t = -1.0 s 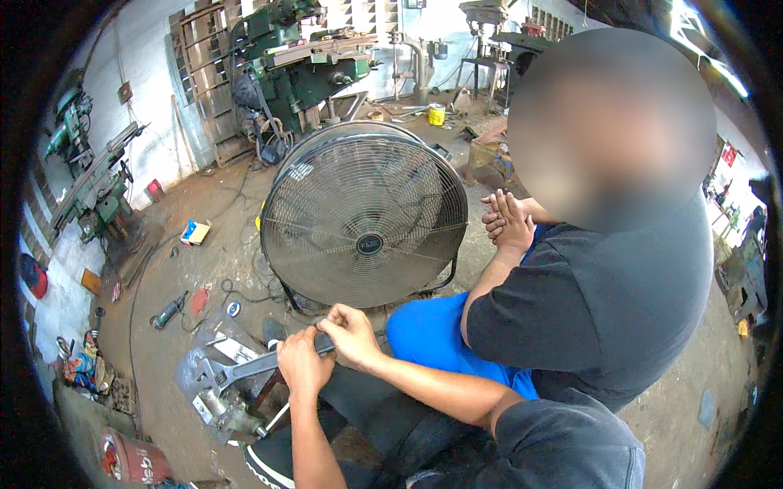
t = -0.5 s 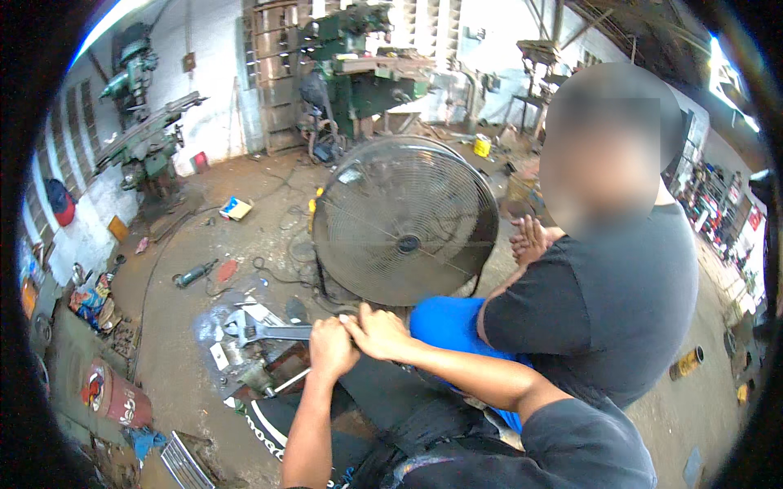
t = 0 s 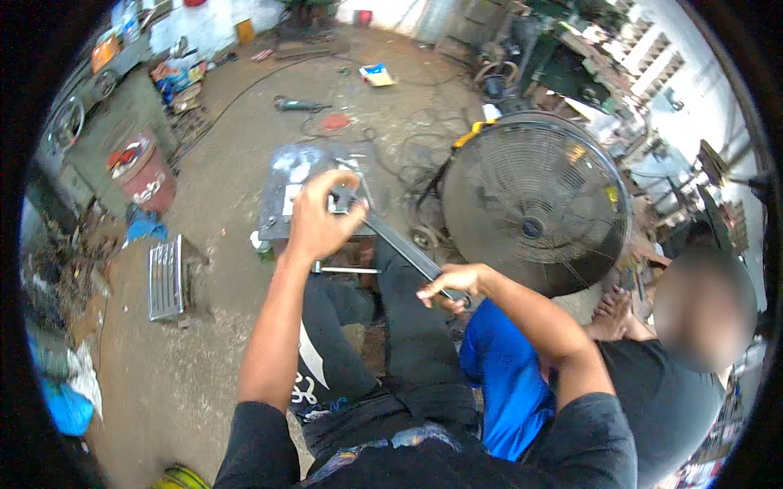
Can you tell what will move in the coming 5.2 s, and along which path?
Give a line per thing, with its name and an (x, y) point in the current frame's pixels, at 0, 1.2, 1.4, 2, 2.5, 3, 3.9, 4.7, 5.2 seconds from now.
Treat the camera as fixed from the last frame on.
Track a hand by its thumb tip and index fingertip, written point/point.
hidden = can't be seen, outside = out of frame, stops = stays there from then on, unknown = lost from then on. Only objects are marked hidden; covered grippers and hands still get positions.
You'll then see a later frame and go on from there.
large adjustable wrench: (394, 241) (387, 244) (383, 247) (365, 270) (377, 270) (379, 268) (380, 269) (376, 265) (387, 267)
left hand: (366, 214)/(361, 185) (349, 188)/(350, 185) (349, 190)/(351, 189) (353, 181)/(354, 190) (362, 182)/(361, 185) (361, 180)/(362, 181) (350, 236)/(340, 217) (348, 252)/(347, 239) (231, 346)/(255, 358)
right hand: (421, 294)/(432, 307) (438, 302)/(444, 311) (430, 316)/(432, 324) (380, 346)/(381, 342) (394, 357)/(396, 335) (409, 351)/(414, 329) (405, 340)/(405, 323) (400, 336)/(400, 318) (410, 336)/(403, 311)

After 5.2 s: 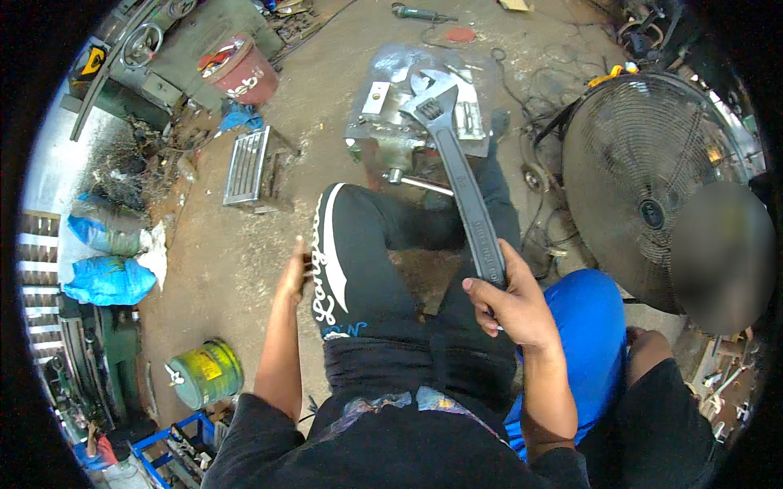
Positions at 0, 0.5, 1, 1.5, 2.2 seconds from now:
large adjustable wrench: (466, 192) (483, 186) (472, 183) (516, 132) (503, 69)
left hand: (289, 237)/(313, 254) (417, 137)/(465, 92) (429, 140)/(438, 108) (446, 117)/(445, 83) (440, 85)/(414, 55)
right hand: (465, 285)/(471, 251) (517, 277)/(535, 251) (496, 270)/(521, 235) (573, 170)/(578, 169) (564, 69)/(567, 72)

